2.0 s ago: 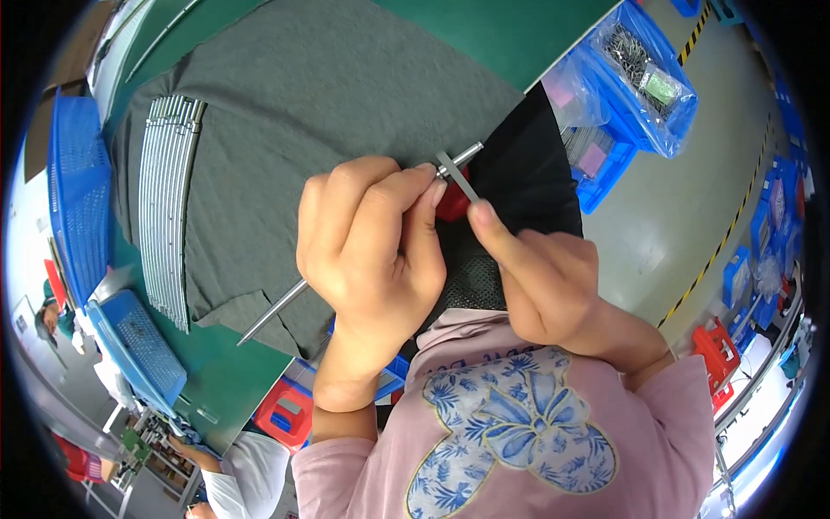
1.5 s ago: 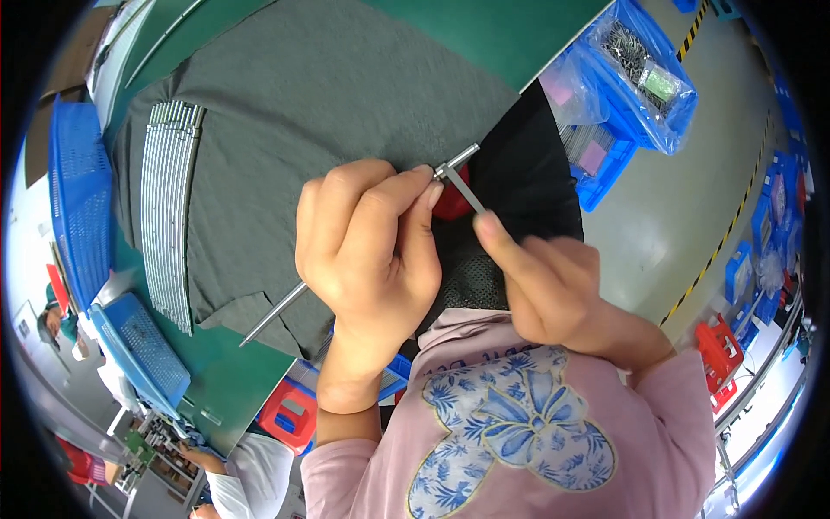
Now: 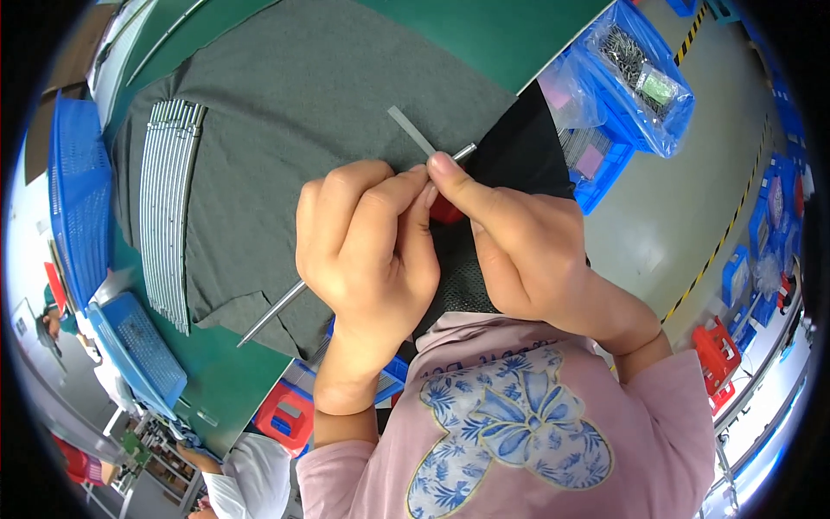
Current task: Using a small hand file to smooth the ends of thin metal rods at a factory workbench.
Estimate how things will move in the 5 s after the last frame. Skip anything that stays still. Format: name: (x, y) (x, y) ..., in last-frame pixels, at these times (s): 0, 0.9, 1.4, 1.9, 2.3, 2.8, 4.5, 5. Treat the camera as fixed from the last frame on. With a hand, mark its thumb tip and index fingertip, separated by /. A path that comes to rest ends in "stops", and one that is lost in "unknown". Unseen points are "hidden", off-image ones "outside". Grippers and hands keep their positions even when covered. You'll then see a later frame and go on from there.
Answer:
small flat hand file: (432, 152) (447, 175) (469, 186) (465, 175) (547, 102) (514, 95) (462, 175) (454, 173)
right hand: (493, 224)/(448, 170) (492, 248)/(459, 190) (482, 217)/(459, 179) (502, 229)/(469, 181) (498, 141)/(501, 123) (441, 142)/(480, 156) (478, 202)/(474, 237) (459, 203)/(462, 215)

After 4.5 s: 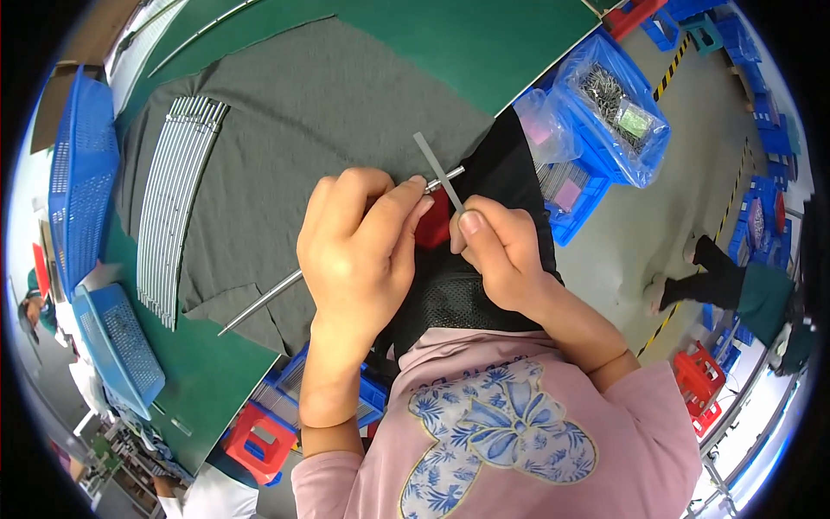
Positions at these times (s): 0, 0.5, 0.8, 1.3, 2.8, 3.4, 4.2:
small flat hand file: (449, 189) (441, 188) (442, 191) (427, 167) stops
right hand: (463, 212)/(458, 247) (445, 215)/(447, 227) (442, 220)/(446, 232) (439, 217)/(441, 226) (433, 209)/(436, 208) (445, 214)/(456, 229) (438, 213)/(436, 218)

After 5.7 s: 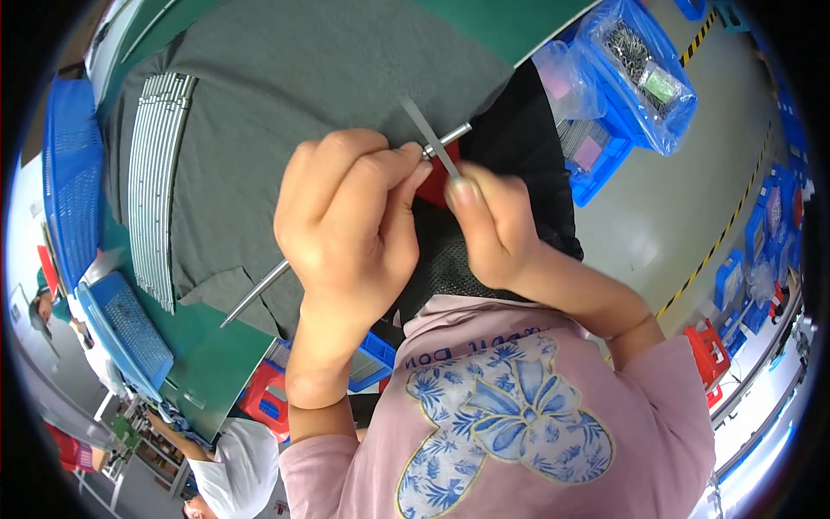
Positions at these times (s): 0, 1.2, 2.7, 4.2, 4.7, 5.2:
long silver metal rod: (345, 218) (341, 218) (335, 223) (186, 400) (301, 233) (319, 223)
small flat hand file: (438, 147) (536, 90) (453, 151) (360, 181) (514, 75) (501, 104)
left hand: (410, 169)/(405, 159) (404, 168)/(396, 160) (403, 163)/(396, 159) (135, 470)/(137, 463) (182, 322)/(197, 314) (405, 184)/(399, 153)
right hand: (439, 186)/(442, 204) (490, 120)/(489, 120) (492, 201)/(468, 155) (378, 206)/(355, 231) (487, 121)/(487, 146) (496, 139)/(477, 183)

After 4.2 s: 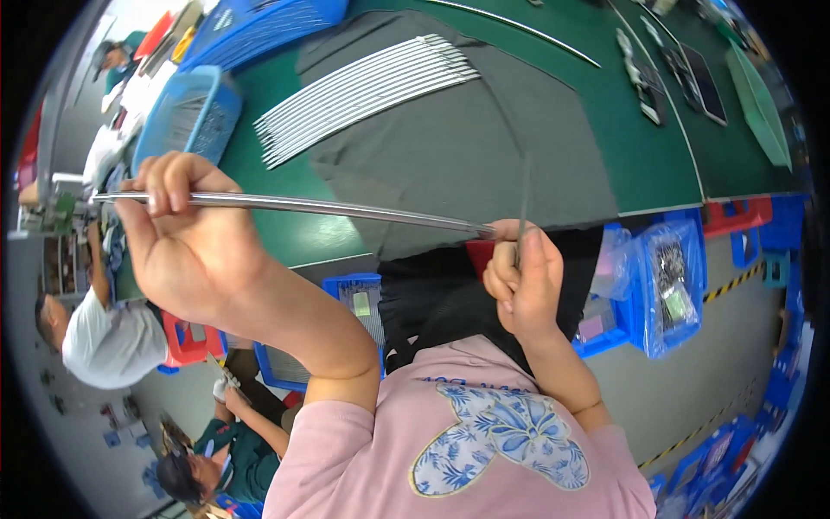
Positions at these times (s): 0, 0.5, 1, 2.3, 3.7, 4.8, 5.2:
long silver metal rod: (296, 205) (462, 208) (481, 212) (489, 221) stops
small flat hand file: (524, 211) (612, 225) (598, 234) (555, 247) (577, 268) (564, 239) (560, 250)
left hand: (112, 197)/(129, 193) (309, 171)/(317, 182) (530, 236)/(548, 216) (542, 239)/(550, 233) stops
right hand: (523, 230)/(491, 235) (584, 239)/(575, 252) (585, 249)/(560, 265) (547, 266)/(526, 285) (571, 296)/(577, 260) (542, 296)/(563, 242) (550, 303)/(561, 256)

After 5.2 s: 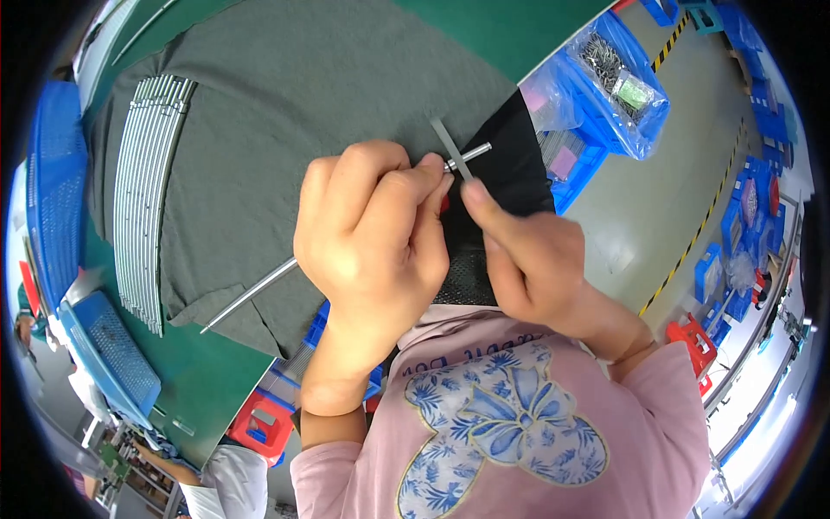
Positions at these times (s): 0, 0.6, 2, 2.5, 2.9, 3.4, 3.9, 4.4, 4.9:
small flat hand file: (464, 171) (465, 180) (448, 152) (476, 209) (447, 162) (474, 210) (427, 134) (472, 202) (424, 125)
right hand: (497, 236)/(468, 187) (503, 243)/(470, 194) (472, 221)/(452, 178) (483, 234)/(463, 198) (469, 220)/(449, 171) (484, 235)/(463, 196) (470, 219)/(441, 161) (490, 231)/(466, 189) (466, 212)/(444, 160)

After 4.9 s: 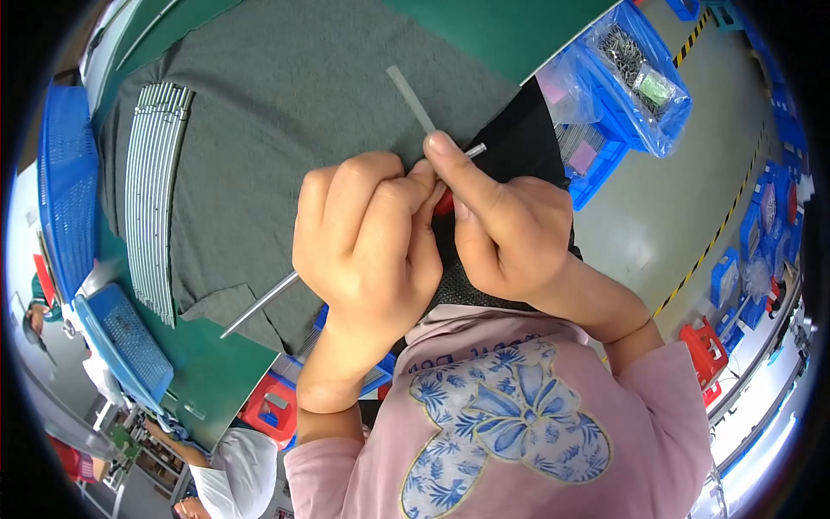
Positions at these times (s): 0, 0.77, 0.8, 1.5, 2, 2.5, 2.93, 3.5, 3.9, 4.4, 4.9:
small flat hand file: (428, 125) (464, 193) (463, 190) (435, 148) (463, 185) (431, 134) (463, 189) (438, 158) (464, 195) (421, 141) (425, 145)
right hand: (472, 212)/(445, 161) (476, 224)/(456, 180) (480, 227)/(459, 184) (472, 214)/(442, 163) (501, 236)/(467, 190) (473, 213)/(449, 166) (476, 218)/(449, 190) (466, 208)/(439, 174) (468, 213)/(446, 181) (459, 193)/(434, 157) (459, 192)/(424, 155)

